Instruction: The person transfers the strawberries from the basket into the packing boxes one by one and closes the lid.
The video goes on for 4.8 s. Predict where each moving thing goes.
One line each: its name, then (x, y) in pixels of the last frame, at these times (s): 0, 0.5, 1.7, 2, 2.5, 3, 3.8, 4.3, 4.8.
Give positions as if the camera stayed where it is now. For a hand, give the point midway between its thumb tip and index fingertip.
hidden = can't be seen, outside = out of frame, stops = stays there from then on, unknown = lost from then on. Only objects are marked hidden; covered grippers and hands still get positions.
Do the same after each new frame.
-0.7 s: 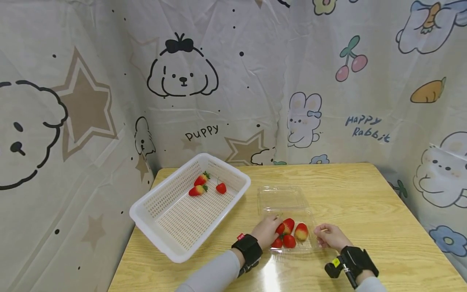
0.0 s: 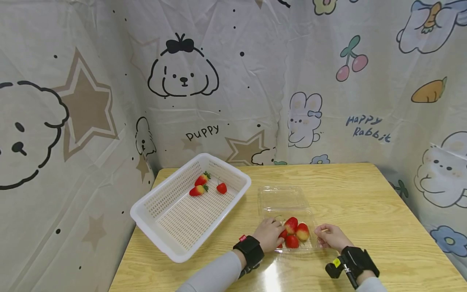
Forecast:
small red strawberry: (222, 188) (222, 188) (222, 188) (222, 188) (220, 196) (218, 199) (243, 171) (276, 199) (284, 232)
left hand: (278, 229) (277, 228) (222, 178) (221, 185) (218, 194) (216, 199) (243, 170) (274, 198) (282, 230)

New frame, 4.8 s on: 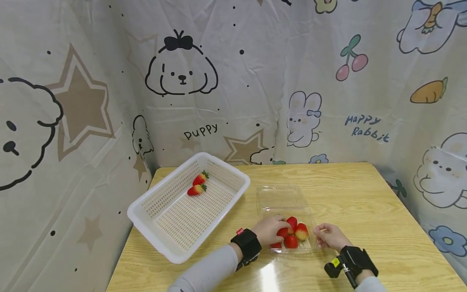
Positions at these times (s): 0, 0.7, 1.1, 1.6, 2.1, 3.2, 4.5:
small red strawberry: (282, 232) (285, 241) stops
red-yellow strawberry with green leaves: (196, 190) (196, 190) (196, 190) (196, 190) hidden (201, 193) (229, 168)
left hand: (280, 230) (282, 238) (282, 237) (261, 199) (217, 174) (198, 192) (227, 166)

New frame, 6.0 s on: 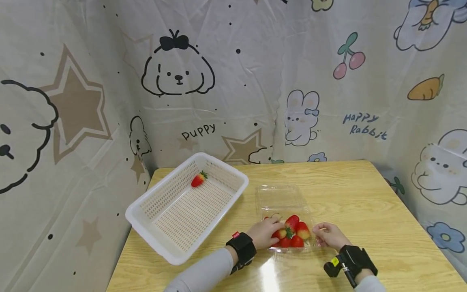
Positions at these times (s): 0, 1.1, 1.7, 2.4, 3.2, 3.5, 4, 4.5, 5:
red-yellow strawberry with green leaves: (279, 234) (271, 229) stops
red-yellow strawberry with green leaves: (198, 180) (198, 180) (200, 180) (201, 179) (203, 183) (204, 188) (200, 180) (219, 151) (271, 172)
left hand: (276, 230) (265, 208) (214, 173) (200, 181) (201, 184) (202, 186) (198, 178) (218, 149) (269, 171)

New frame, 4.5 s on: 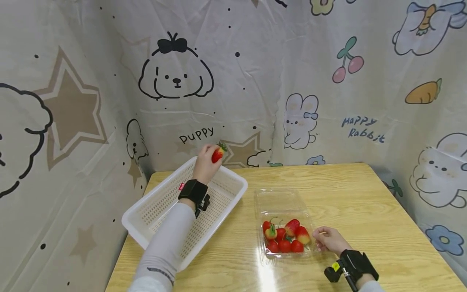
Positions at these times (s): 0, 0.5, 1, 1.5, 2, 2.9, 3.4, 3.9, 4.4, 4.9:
red-yellow strawberry with green leaves: (218, 154) (271, 176) (296, 226) (295, 238) (295, 237) (290, 236) stops
left hand: (216, 153) (268, 175) (290, 223) (288, 235) (290, 232) (257, 235) stops
right hand: (305, 232) (305, 232) (305, 232) (305, 232) (305, 232) (305, 232) (301, 198) (291, 196) (301, 188) (311, 214)

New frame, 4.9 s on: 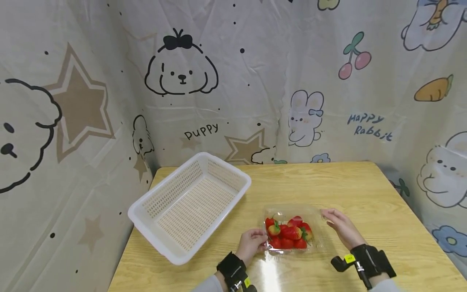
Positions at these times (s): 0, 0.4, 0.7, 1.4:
right hand: (314, 211) (312, 233) stops

